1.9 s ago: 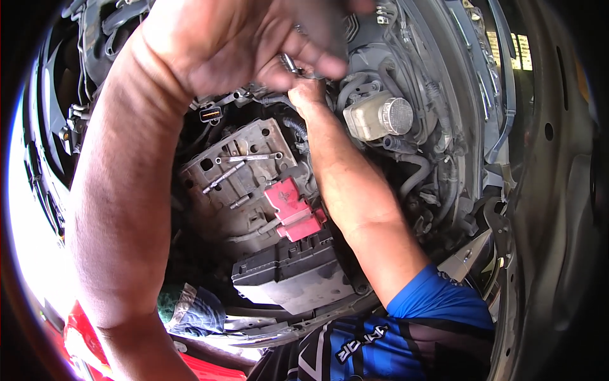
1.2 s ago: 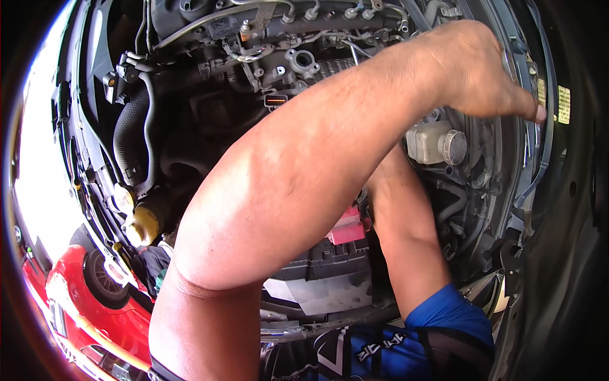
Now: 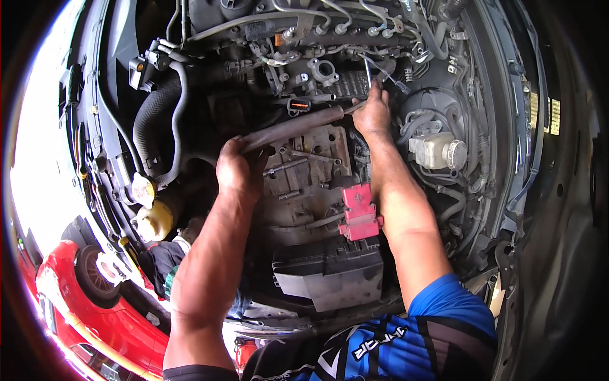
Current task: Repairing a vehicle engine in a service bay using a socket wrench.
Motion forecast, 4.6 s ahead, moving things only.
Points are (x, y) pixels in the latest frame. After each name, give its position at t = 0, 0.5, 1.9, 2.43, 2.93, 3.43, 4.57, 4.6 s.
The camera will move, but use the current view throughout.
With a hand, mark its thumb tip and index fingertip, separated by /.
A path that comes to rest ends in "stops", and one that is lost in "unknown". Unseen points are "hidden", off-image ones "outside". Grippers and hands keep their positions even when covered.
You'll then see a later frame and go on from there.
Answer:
ratchet wrench with grey handle and extension: (354, 108) (339, 108) (375, 104) (347, 101) (375, 90) stops
rusty metal pipe: (285, 130) (232, 180) hidden (282, 167) (292, 167) (260, 179) (390, 89) (387, 90)
left hand: (237, 137)/(244, 131) (195, 186)/(193, 153) (376, 108)/(368, 88) (255, 120)/(263, 106) (264, 125)/(274, 111) (200, 149)/(215, 143) (376, 65)/(367, 60) (375, 74)/(365, 68)
right hand: (357, 98)/(374, 79) (363, 94)/(374, 83) (384, 91)/(383, 92) (384, 86)/(381, 86) (385, 86)/(384, 85) (392, 87)/(393, 79) (381, 87)/(381, 88) (383, 87)/(382, 89)

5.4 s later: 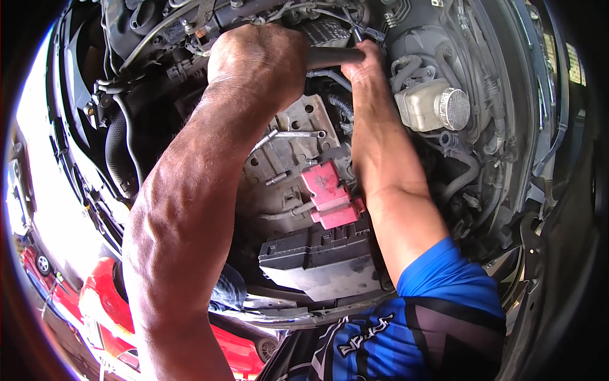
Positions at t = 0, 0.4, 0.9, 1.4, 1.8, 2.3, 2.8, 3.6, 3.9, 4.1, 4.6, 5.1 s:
ratchet wrench with grey handle and extension: (360, 42) (357, 40) (358, 41) (370, 38) (361, 44) (365, 42) (357, 48) (345, 58) (369, 47) (360, 52) (351, 57) (353, 57)
rusty metal pipe: (312, 58) (302, 62) (301, 65) (306, 60) (302, 71) (300, 74) (287, 88) (271, 107) (332, 56) (258, 75) (201, 156) (220, 178)
left hand: (296, 75)/(281, 58) (297, 74)/(286, 50) (290, 72)/(277, 45) (287, 83)/(271, 46) (290, 89)/(272, 48) (284, 90)/(264, 34) (394, 52)/(392, 29) (255, 121)/(242, 117) (312, 67)/(296, 46) (234, 77)/(227, 68) (132, 205)/(137, 191) (179, 200)/(181, 193)

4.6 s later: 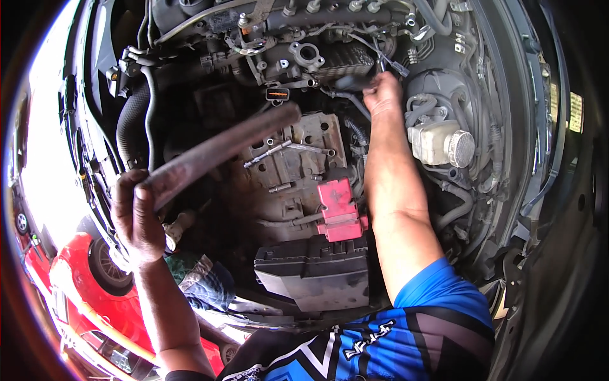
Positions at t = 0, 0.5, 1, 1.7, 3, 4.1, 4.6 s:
ratchet wrench with grey handle and extension: (366, 84) (369, 84) (362, 112) (231, 170) (272, 104) (285, 100) (272, 109)
rusty metal pipe: (217, 152) (229, 178) (217, 188) (198, 210) (150, 207) (319, 80) (287, 103)
left hand: (137, 188)/(143, 174) (183, 192)/(185, 185) (184, 200)/(183, 192) (180, 220)/(178, 213) (94, 242)/(99, 224) (440, 100)/(428, 76) (413, 142)/(409, 113)
right hand: (376, 70)/(376, 70) (385, 73)/(382, 75) (387, 101)/(378, 110) (267, 128)/(268, 132) (264, 92)/(257, 104) (269, 86)/(264, 96) (254, 98)/(257, 106)

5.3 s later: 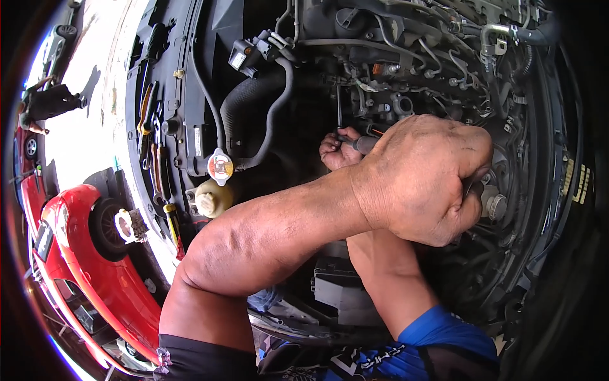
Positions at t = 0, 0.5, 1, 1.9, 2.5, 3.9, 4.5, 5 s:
ratchet wrench with grey handle and extension: (346, 140) (352, 138) (336, 127) (313, 147) (327, 143) (351, 225) (322, 232) (354, 231)
rusty metal pipe: (373, 146) (369, 146) (369, 161) (252, 256) (282, 227) (340, 207) stops
chrome socket extension bar: (331, 181) (331, 181) (331, 181) (331, 181) (331, 181) (331, 181) (342, 177) (350, 195)
left hand: (462, 189)/(464, 170) (446, 196)/(441, 178) (301, 201)/(272, 180) (140, 247)/(137, 221) (245, 211)/(237, 202) (316, 216)/(310, 205) (304, 242)/(291, 229) (344, 237)/(341, 225)
right hand: (337, 128)/(338, 137) (338, 127)/(338, 135) (329, 125)/(328, 130) (333, 122)/(333, 128) (346, 133)/(341, 143) (419, 172)/(414, 173) (361, 186)/(359, 176) (382, 212)/(377, 207)

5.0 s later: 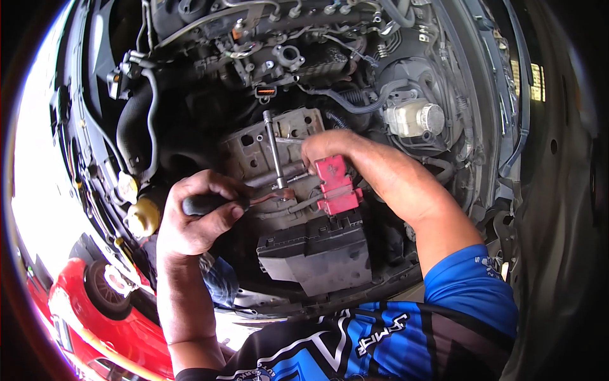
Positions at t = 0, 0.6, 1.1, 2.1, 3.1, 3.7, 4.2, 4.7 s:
ratchet wrench with grey handle and extension: (252, 201) (289, 135) (310, 105) (288, 110) (278, 131) (295, 145) (315, 89) (338, 91)
chrome socket extension bar: (276, 160) (297, 174) stops
left hand: (242, 211)/(236, 199) (287, 147)/(289, 135) (316, 111)/(319, 102) (290, 120)/(295, 112) (279, 145)/(289, 136) (297, 164)/(310, 154) (324, 98)/(328, 91) (335, 103)/(344, 92)
right hand: (318, 168)/(313, 165) (334, 46)/(318, 57) (315, 32)/(298, 32) (305, 30)/(287, 33) (306, 33)/(293, 40) (313, 32)/(295, 42) (318, 39)/(303, 40) (321, 33)/(303, 30)

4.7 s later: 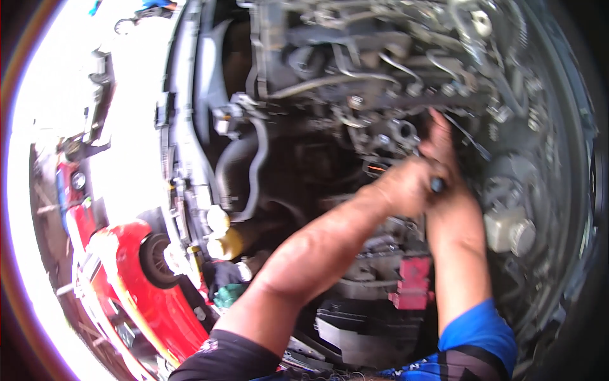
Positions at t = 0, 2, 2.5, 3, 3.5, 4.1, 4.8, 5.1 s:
ratchet wrench with grey handle and extension: (436, 181) (410, 171) (409, 160) (433, 161) (406, 167) (410, 158) stops
rusty metal pipe: (354, 246) (354, 246) (354, 246) (351, 245) (410, 183) (453, 165) (505, 172) (499, 180)
left hand: (430, 193)/(441, 183) (420, 190)/(410, 169) (379, 201)/(371, 177) (325, 250)/(326, 238) (342, 208)/(360, 168) (478, 142)/(496, 114) (517, 203)/(503, 182) (505, 205)/(494, 185)
right hand: (427, 105)/(410, 98) (409, 101)/(394, 100) (399, 167)/(405, 155) (414, 159)/(414, 150) (401, 160)/(402, 149) (402, 160)/(401, 151) (394, 145)/(398, 127) (388, 149)/(390, 133)

